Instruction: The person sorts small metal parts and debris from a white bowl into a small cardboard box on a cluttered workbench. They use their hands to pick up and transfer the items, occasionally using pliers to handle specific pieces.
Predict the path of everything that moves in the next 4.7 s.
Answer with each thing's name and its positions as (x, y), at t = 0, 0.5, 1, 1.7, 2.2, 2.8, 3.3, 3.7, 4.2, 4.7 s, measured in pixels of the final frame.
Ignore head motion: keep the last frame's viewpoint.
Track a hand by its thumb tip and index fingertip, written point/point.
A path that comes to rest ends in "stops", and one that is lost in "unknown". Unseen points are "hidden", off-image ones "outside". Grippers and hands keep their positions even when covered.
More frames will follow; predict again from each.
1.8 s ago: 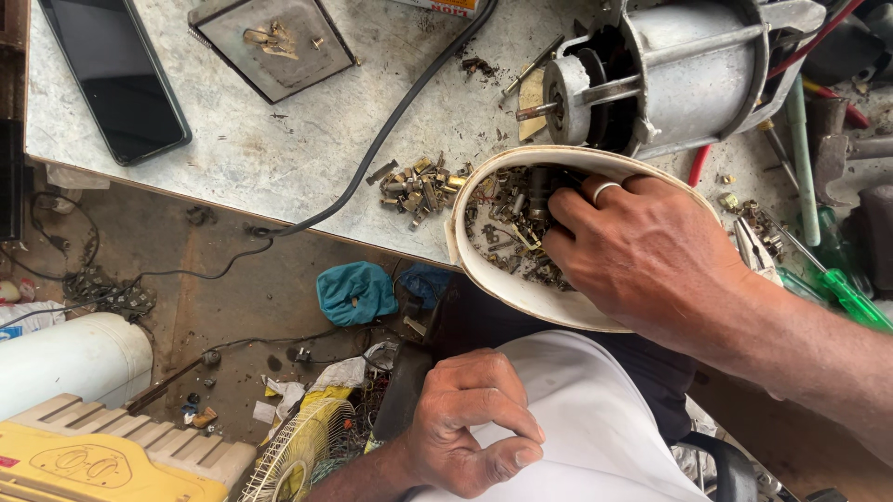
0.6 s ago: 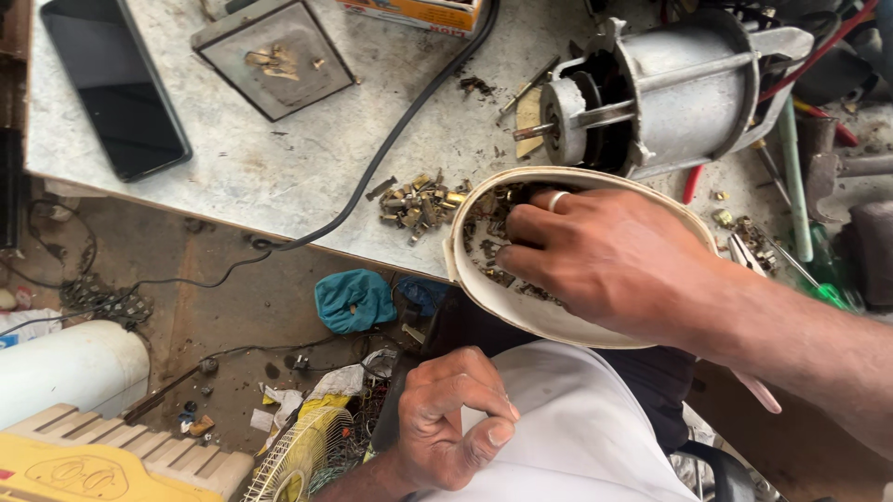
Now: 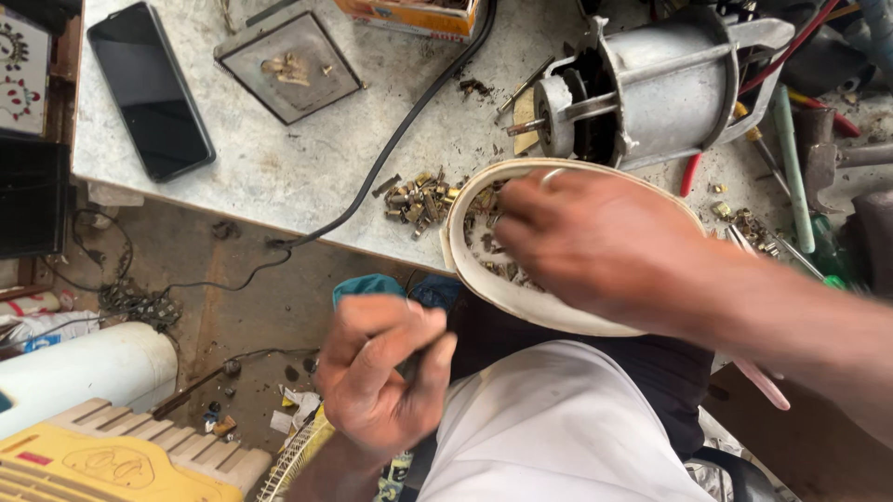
white oval bowl of metal parts: (575, 248) (575, 248) (575, 248) (575, 248) (575, 248) (575, 248) (575, 248) (575, 248) (575, 248) (546, 233)
tiny metal part: hidden (524, 279) (496, 244) hidden hidden hidden hidden hidden hidden hidden
left hand: (462, 342)/(444, 326) (503, 278)/(517, 265) (497, 263)/(485, 237) (398, 187)/(393, 179) (254, 40)/(234, 27) (240, 27)/(253, 8) (243, 61)/(245, 41) (237, 63)/(233, 42) (231, 37)/(235, 42) (366, 174)/(380, 163)
right hand: (537, 259)/(526, 241) (546, 293)/(533, 264) (540, 256)/(509, 241) (513, 302)/(526, 231) (557, 309)/(555, 274) (574, 316)/(572, 271) (573, 330)/(571, 303) (577, 333)/(576, 304) (592, 333)/(592, 290) (587, 331)/(580, 305)

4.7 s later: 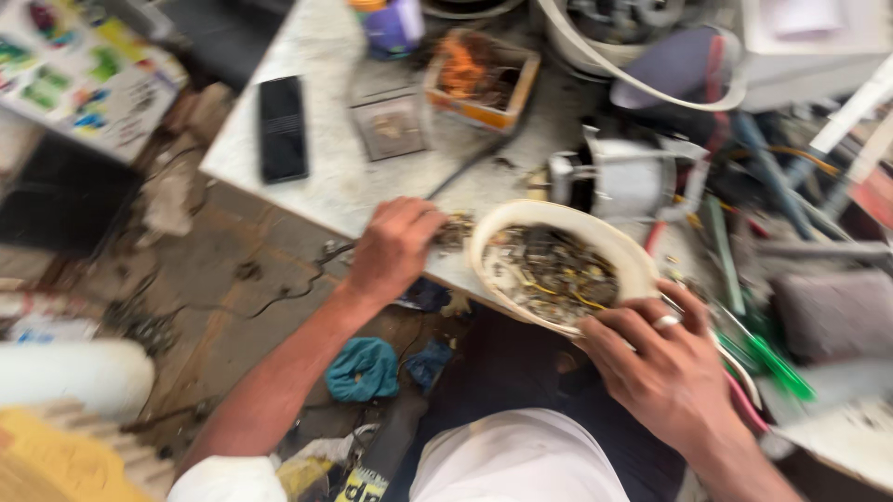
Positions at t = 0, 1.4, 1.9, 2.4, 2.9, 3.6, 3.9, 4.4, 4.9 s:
small orange and white cardboard box: (481, 81) (481, 81) (483, 75) (476, 74) (474, 167) (581, 284) stops
loose loops of dull grey wire: hidden hidden hidden hidden hidden (606, 311) (602, 306) (602, 306) (599, 294)
bright orange copper wire bundle: (462, 64) (462, 64) (451, 50) (460, 51) (462, 137) (575, 261) (595, 252) stops
left hand: (429, 223)/(442, 217) (443, 218)/(448, 208) (511, 131)/(491, 101) (504, 123)/(490, 113) (481, 244)/(467, 240) (584, 346)/(579, 337) (598, 366)/(583, 328) (572, 344)/(549, 295) (586, 301)/(587, 281)
right hand: (587, 355)/(584, 325) outside (882, 325)/outside (832, 378)/(873, 371) (760, 403)/(788, 390) (664, 357)/(669, 342) (660, 341)/(666, 327) (625, 310)/(627, 298) (617, 317)/(625, 306)

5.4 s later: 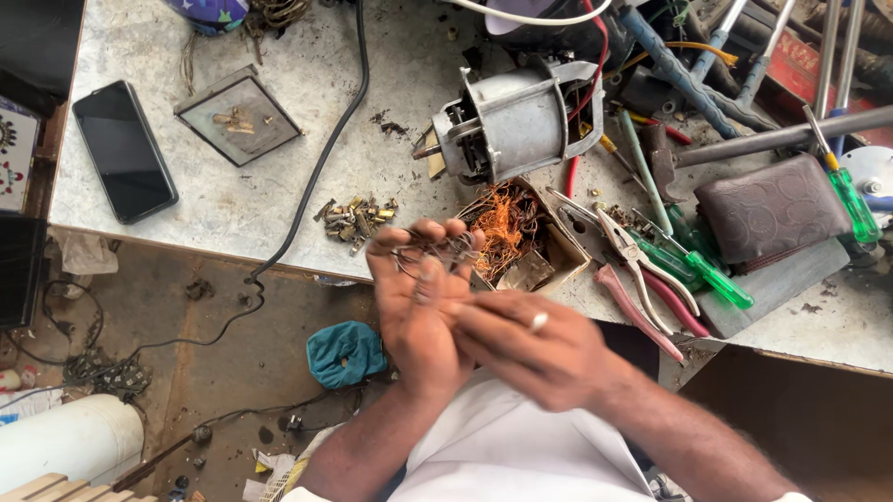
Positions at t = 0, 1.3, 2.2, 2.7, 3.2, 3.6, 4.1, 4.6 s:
loose loops of dull grey wire: (435, 254) (418, 269) (425, 259) (412, 292) (399, 327) (433, 325) (440, 329) (451, 313)
bright orange copper wire bundle: (500, 223) (534, 215) (389, 263) (378, 279) (368, 298) (399, 301) (406, 305) (417, 297)
tangle of dark brown wire: (526, 213) (526, 213) (526, 213) (526, 213) (526, 213) (526, 213) (526, 213) (497, 232)
left hand: (435, 265)/(405, 233) (390, 278)/(391, 223) (365, 243)/(383, 203) (355, 257)/(374, 233) (343, 271)/(368, 247) (387, 276)/(412, 241) (390, 278)/(417, 259) (383, 274)/(422, 238)
right hand: (483, 341)/(467, 309) (580, 207)/(570, 191) (550, 258)/(533, 239) (583, 209)/(575, 201) (532, 239)/(527, 215) (524, 245)/(506, 221) (502, 264)/(501, 240) (523, 223)/(516, 209)

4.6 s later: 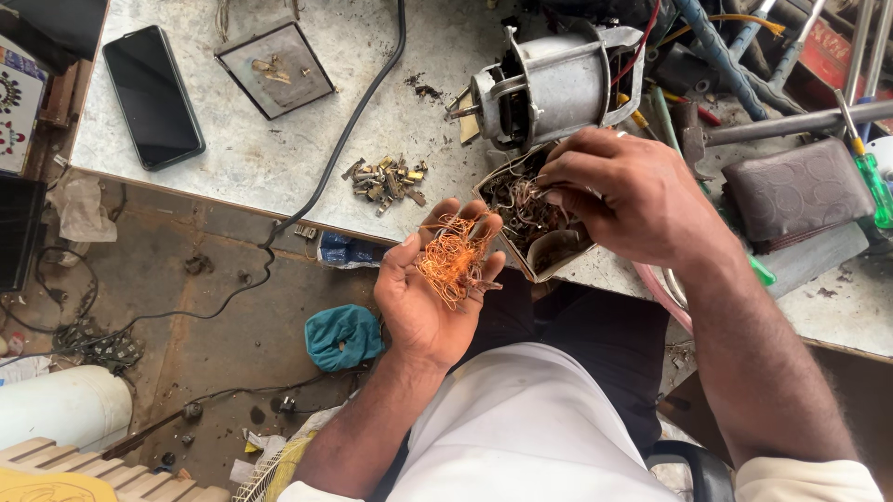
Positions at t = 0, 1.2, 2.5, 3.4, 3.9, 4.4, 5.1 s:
bright orange copper wire bundle: (451, 259) (481, 247) (471, 246) (419, 262) (389, 264) (226, 313) (434, 333)
tangle of dark brown wire: (533, 199) (510, 223) (518, 224) (436, 251) (409, 257) (222, 292) (503, 320)
small flat metal contact piece: hidden hidden (550, 194) (569, 182) (556, 173) (388, 156) hidden
left hand: (414, 237)/(453, 205) (464, 214)/(474, 166) (477, 230)/(469, 185) (417, 246)/(412, 202) (385, 252)/(380, 209) (204, 308)/(171, 254) (430, 338)/(437, 274)
right hand: (555, 195)/(549, 179) (506, 230)/(500, 181) (559, 217)/(569, 189) (586, 179)/(568, 160) (581, 176)/(560, 157) (403, 162)/(396, 158) (736, 454)/(730, 408)

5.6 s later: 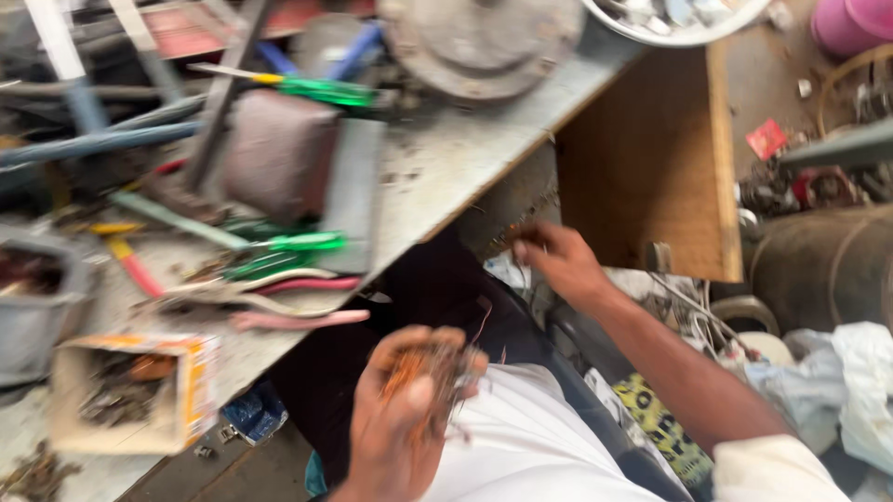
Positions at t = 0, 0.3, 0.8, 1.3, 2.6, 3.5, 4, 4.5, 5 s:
bright orange copper wire bundle: (406, 376) (494, 257) (463, 176) hidden hidden hidden hidden hidden hidden
tangle of dark brown wire: (446, 370) (518, 246) hidden hidden hidden hidden hidden hidden hidden
small copper coil: (154, 367) (154, 367) (154, 367) (154, 367) (154, 367) (154, 367) (154, 367) (154, 367) (128, 396)
left hand: (416, 393)/(419, 338) (505, 244)/(498, 220) (458, 148)/(457, 143) (424, 89)/(412, 97) (469, 107)/(442, 102) (515, 189)/(488, 150) (524, 313)/(510, 256) (356, 433)/(327, 393) outside
right hand: (511, 253)/(505, 242) (477, 150)/(485, 124) (496, 100)/(506, 83) (483, 121)/(498, 103) (516, 124)/(509, 123) (528, 132)/(520, 135) (638, 255)/(597, 240) (261, 399)/(225, 396) (130, 423)/(116, 408)

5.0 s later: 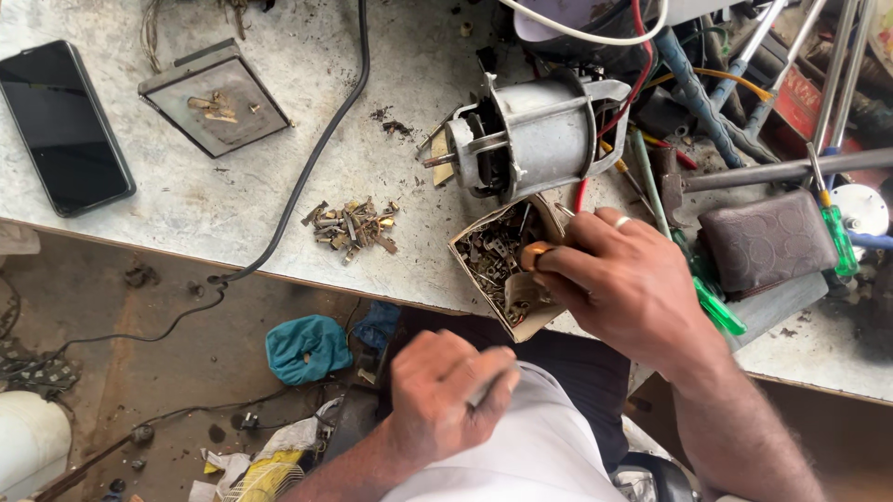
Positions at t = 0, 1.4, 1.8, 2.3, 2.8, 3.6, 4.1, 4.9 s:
small copper coil: (534, 257) (758, 332) hidden hidden hidden hidden hidden hidden
curved beige cardboard scrap: (525, 291) (491, 266) (373, 258) (474, 269) (593, 415) (606, 423) (688, 464) hidden
left hand: (520, 375)/(508, 362) (550, 308)/(561, 281) (535, 311)/(542, 283) (635, 351)/(649, 325) outside outside/(727, 487) outside (588, 449)/(585, 450)
right hand: (540, 284)/(545, 265) (718, 370)/(769, 330) (693, 438)/(681, 427) (740, 299)/(772, 291) (748, 418)/(736, 407) (744, 493)/(720, 485) outside/(832, 501) outside

